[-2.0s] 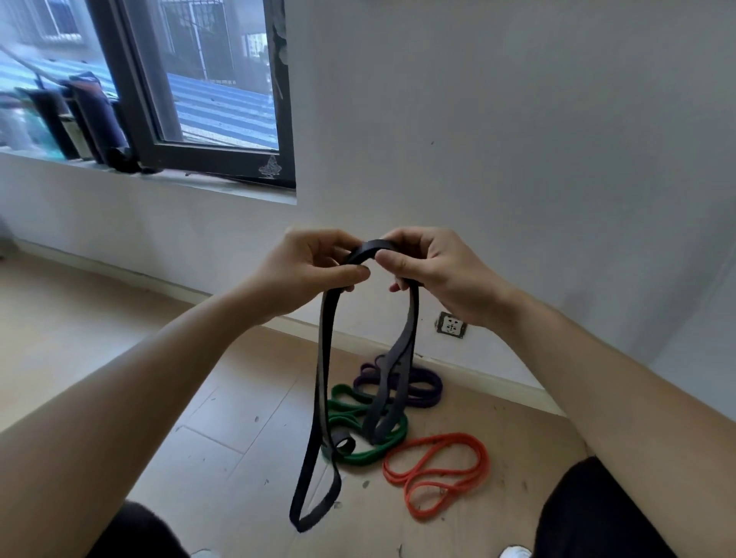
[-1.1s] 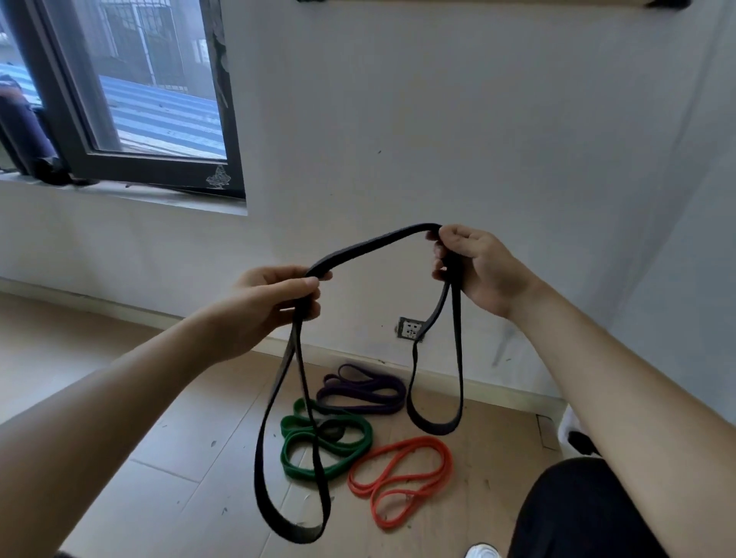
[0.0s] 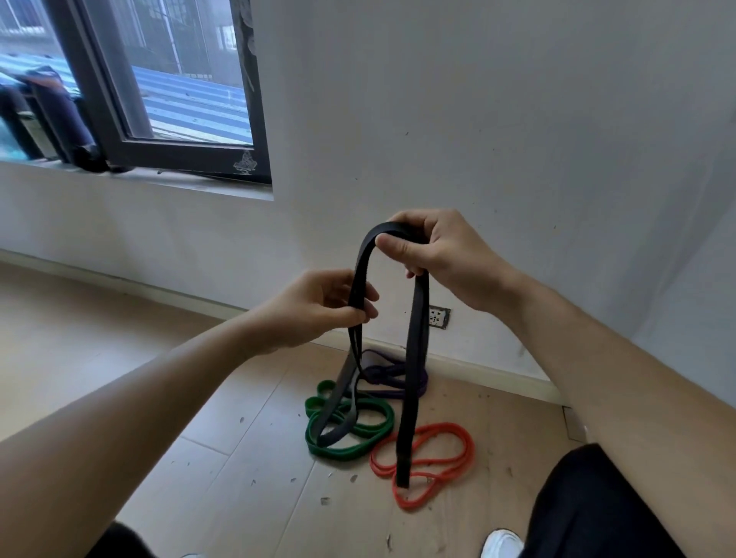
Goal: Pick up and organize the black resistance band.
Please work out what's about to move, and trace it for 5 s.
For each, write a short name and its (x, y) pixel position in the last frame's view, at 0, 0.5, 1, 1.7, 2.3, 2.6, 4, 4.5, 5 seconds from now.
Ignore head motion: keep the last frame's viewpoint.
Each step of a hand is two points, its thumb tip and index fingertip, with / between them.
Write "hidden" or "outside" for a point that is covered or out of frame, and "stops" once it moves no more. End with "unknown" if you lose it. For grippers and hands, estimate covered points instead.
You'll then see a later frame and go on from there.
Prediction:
black resistance band: (385, 230) (383, 246) (384, 244) (431, 230) (432, 236) (407, 235) (359, 225) (362, 241) (364, 263)
left hand: (361, 313)/(373, 299) (367, 261)/(382, 257) (365, 303)/(365, 282) (339, 336)/(344, 326) (339, 332)/(338, 323) (360, 329)/(364, 308) (324, 281)/(332, 271) (358, 252)/(357, 246) (368, 273)/(352, 255)
right hand: (380, 243)/(378, 248) (401, 303)/(401, 300) (382, 261)/(386, 258) (433, 229)/(442, 236) (440, 236)/(437, 241) (417, 238)/(419, 240) (386, 237)/(383, 232) (368, 263)/(365, 252) (363, 283)/(364, 273)

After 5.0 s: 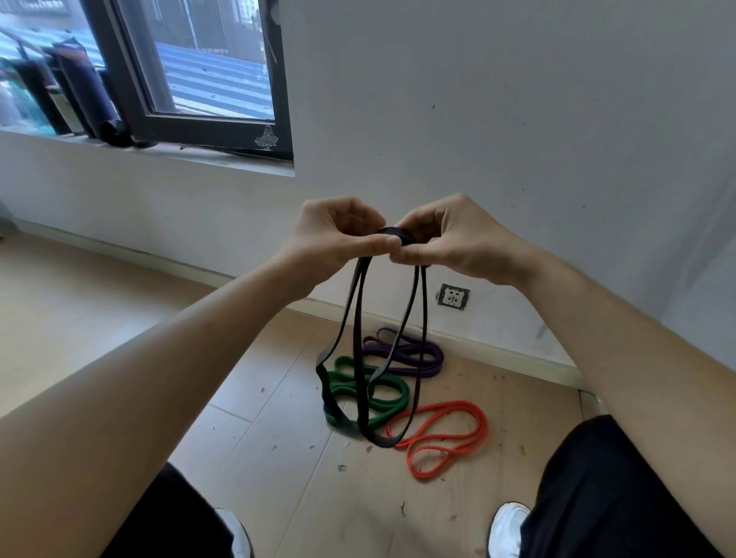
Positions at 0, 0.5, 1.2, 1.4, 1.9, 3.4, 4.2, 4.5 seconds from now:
black resistance band: (393, 235) (396, 216) (453, 253) (463, 267) (469, 293) (392, 265) (397, 289) (403, 286)
left hand: (397, 244)/(381, 227) (436, 305)/(424, 250) (482, 316)/(491, 278) (513, 322)/(502, 272) (479, 326)/(481, 312) (391, 275)/(400, 269) (400, 318)/(390, 300) (417, 314)/(419, 308)
right hand: (392, 254)/(392, 245) (407, 223)/(403, 215) (478, 186)/(474, 182) (477, 186)/(475, 179) (533, 159)/(527, 161) (393, 294)/(384, 281) (416, 311)/(409, 305) (412, 300)/(403, 285)

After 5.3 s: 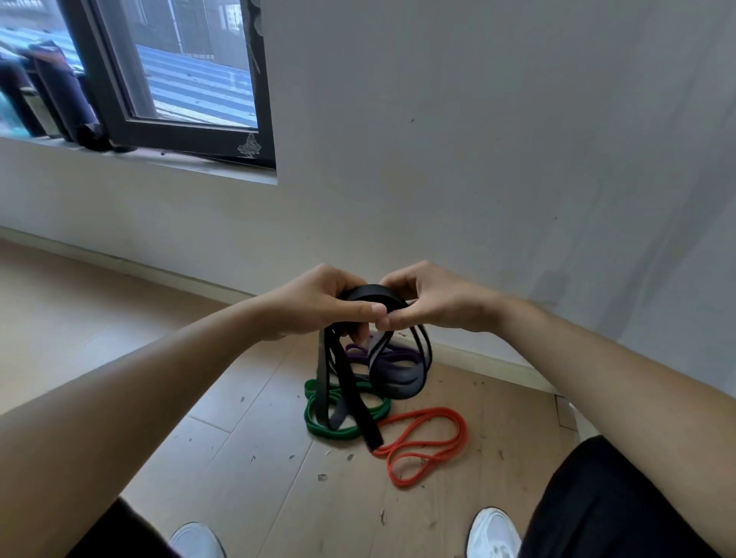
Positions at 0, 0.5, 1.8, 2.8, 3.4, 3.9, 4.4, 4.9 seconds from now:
black resistance band: (374, 296) (369, 302) (380, 300) (385, 318) (369, 336) (361, 371) (338, 463) (339, 495)
left hand: (385, 309)/(381, 315) (360, 336)/(362, 318) (364, 334)/(370, 312) (420, 346)/(403, 292) (373, 367)/(387, 308) (380, 383)/(382, 345) (352, 472)/(357, 449) (337, 501)/(333, 475)
right hand: (377, 325)/(373, 312) (383, 308)/(388, 307) (401, 307)/(404, 304) (403, 264)/(397, 256) (435, 326)/(419, 288) (411, 372)/(404, 332) (368, 477)/(361, 444) (360, 523)/(366, 500)

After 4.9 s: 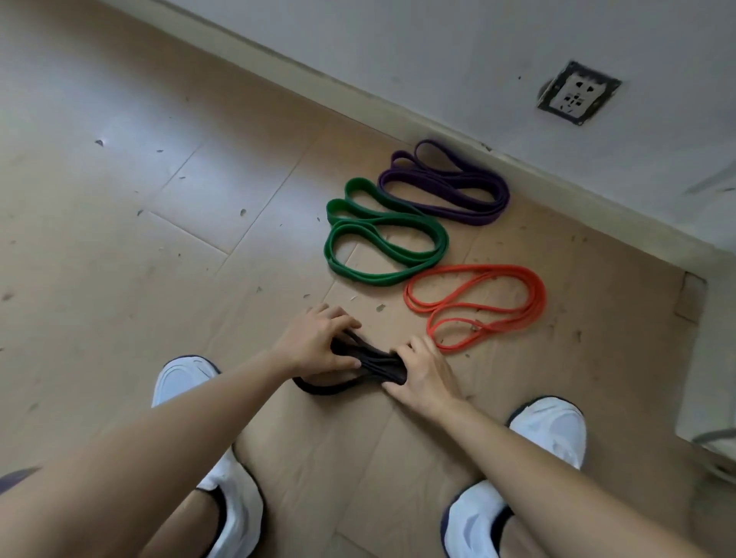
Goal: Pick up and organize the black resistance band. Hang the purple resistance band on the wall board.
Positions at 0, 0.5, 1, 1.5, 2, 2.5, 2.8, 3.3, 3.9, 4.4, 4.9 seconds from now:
black resistance band: (362, 359) (358, 369) (360, 380) (358, 364) stops
purple resistance band: (444, 185) (444, 185) (444, 185) (444, 185) (444, 185) (439, 169) (474, 145) outside hidden hidden hidden
left hand: (360, 365)/(357, 328) (335, 383)/(342, 343) (341, 400)/(352, 317) (370, 289)/(375, 278) (394, 281)/(394, 248) (394, 278)/(396, 249) (386, 250)/(388, 236) (609, 65)/outside unknown
right hand: (384, 387)/(394, 361) (385, 400)/(394, 364) (384, 397)/(397, 338) (460, 306)/(463, 305) (478, 239)/(488, 201) (478, 197)/(483, 194) (486, 151)/(494, 155) (723, 34)/outside outside unknown

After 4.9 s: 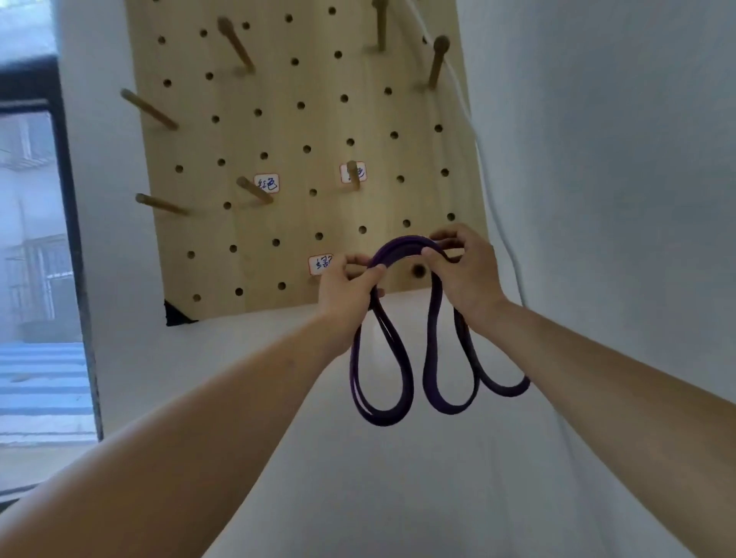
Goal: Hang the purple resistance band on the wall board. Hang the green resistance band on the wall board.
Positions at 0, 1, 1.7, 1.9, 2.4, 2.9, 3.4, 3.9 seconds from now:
purple resistance band: (406, 249) (418, 317) (442, 337) stops
left hand: (383, 268)/(372, 265) (375, 373)/(380, 362) outside outside outside outside outside outside
right hand: (426, 247)/(429, 237) (433, 350)/(433, 328) outside outside outside outside outside outside

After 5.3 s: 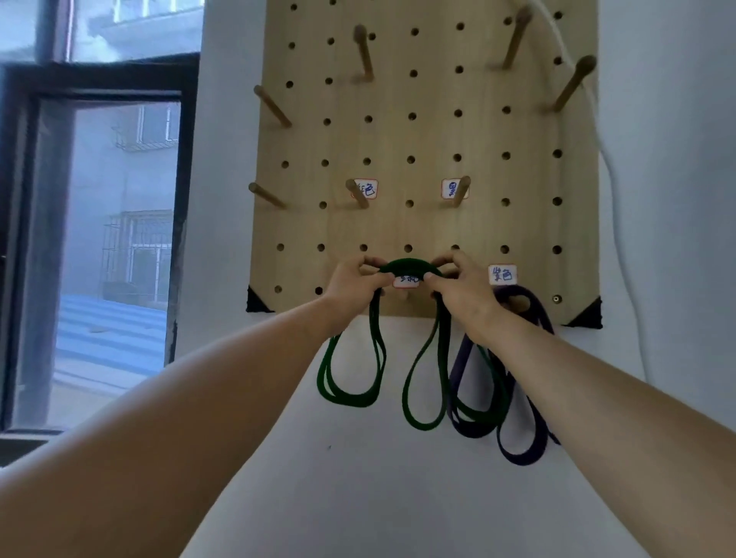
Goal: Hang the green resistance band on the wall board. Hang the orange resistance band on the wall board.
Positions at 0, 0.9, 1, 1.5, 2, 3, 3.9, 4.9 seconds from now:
green resistance band: (408, 270) (408, 356) stops
orange resistance band: outside outside outside outside outside outside outside (345, 257)
left hand: (392, 277)/(388, 268) (364, 402)/(376, 384) (358, 443)/(372, 422) outside outside outside outside (299, 278)/(313, 284)
right hand: (422, 275)/(427, 266) (429, 399)/(428, 386) (424, 458)/(421, 447) outside outside outside outside (370, 258)/(361, 259)

